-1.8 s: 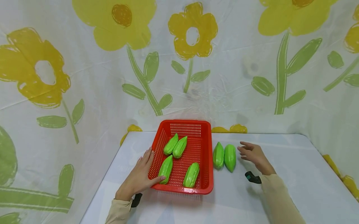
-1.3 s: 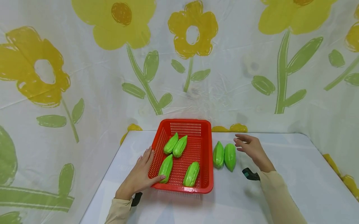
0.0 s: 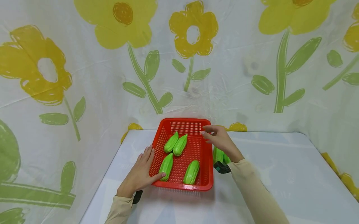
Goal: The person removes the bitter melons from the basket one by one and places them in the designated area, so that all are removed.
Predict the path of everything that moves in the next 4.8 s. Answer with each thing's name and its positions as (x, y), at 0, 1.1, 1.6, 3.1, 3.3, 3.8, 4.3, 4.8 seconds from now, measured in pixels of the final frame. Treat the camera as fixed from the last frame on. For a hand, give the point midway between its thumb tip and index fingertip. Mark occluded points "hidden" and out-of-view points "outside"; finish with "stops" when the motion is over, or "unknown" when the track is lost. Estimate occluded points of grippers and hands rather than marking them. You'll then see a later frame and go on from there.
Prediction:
green bitter melon: (166, 167) (166, 167) (166, 167) (166, 167) (166, 167) (166, 166) (166, 163) (167, 159)
right hand: (201, 131) (178, 144) (172, 151) (167, 164) (168, 163) (167, 161) (168, 157) (168, 153)

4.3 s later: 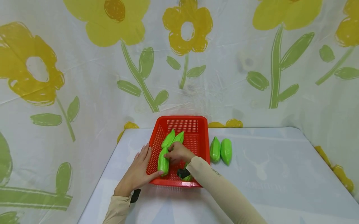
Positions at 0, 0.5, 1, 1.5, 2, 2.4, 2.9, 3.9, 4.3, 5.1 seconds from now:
green bitter melon: (163, 162) (164, 158) (166, 154) (171, 151) (179, 147) (186, 144) (197, 142) (218, 141) (228, 142) (237, 146)
right hand: (165, 156) (165, 152) (167, 147) (172, 143) (180, 140) (188, 137) (199, 135) (222, 134) (232, 134) (241, 140)

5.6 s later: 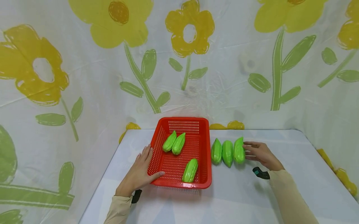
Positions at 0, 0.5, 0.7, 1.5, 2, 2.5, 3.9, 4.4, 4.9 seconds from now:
right hand: (243, 145) (243, 148) (243, 148) (242, 148) (243, 148) (244, 144) (209, 129) (195, 131) (185, 135)

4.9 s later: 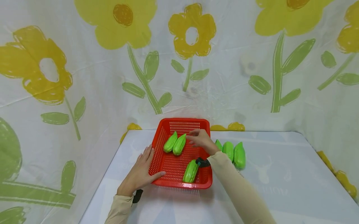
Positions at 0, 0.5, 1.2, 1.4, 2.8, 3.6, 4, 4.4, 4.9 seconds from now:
right hand: (186, 136) (183, 137) (183, 141) (182, 143) (179, 147) (178, 146) stops

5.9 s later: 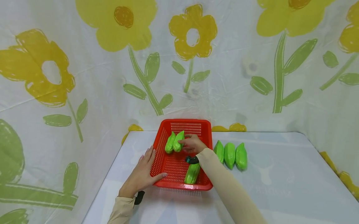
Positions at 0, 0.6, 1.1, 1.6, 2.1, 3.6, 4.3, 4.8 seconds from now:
green bitter melon: (178, 141) (182, 139) (185, 138) (187, 137) (193, 135) (224, 136) (239, 139) (247, 143)
right hand: (180, 139) (183, 137) (186, 135) (188, 134) (194, 132) (227, 133) (242, 136) (250, 140)

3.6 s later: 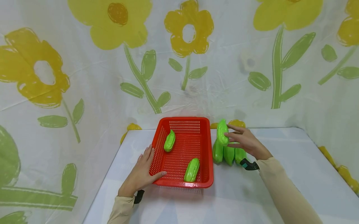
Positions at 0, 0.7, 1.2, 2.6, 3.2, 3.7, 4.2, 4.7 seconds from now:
green bitter melon: (223, 133) (237, 136) (246, 140) (253, 150) (253, 153) stops
right hand: (225, 130) (240, 133) (249, 136) (258, 148) (258, 151) stops

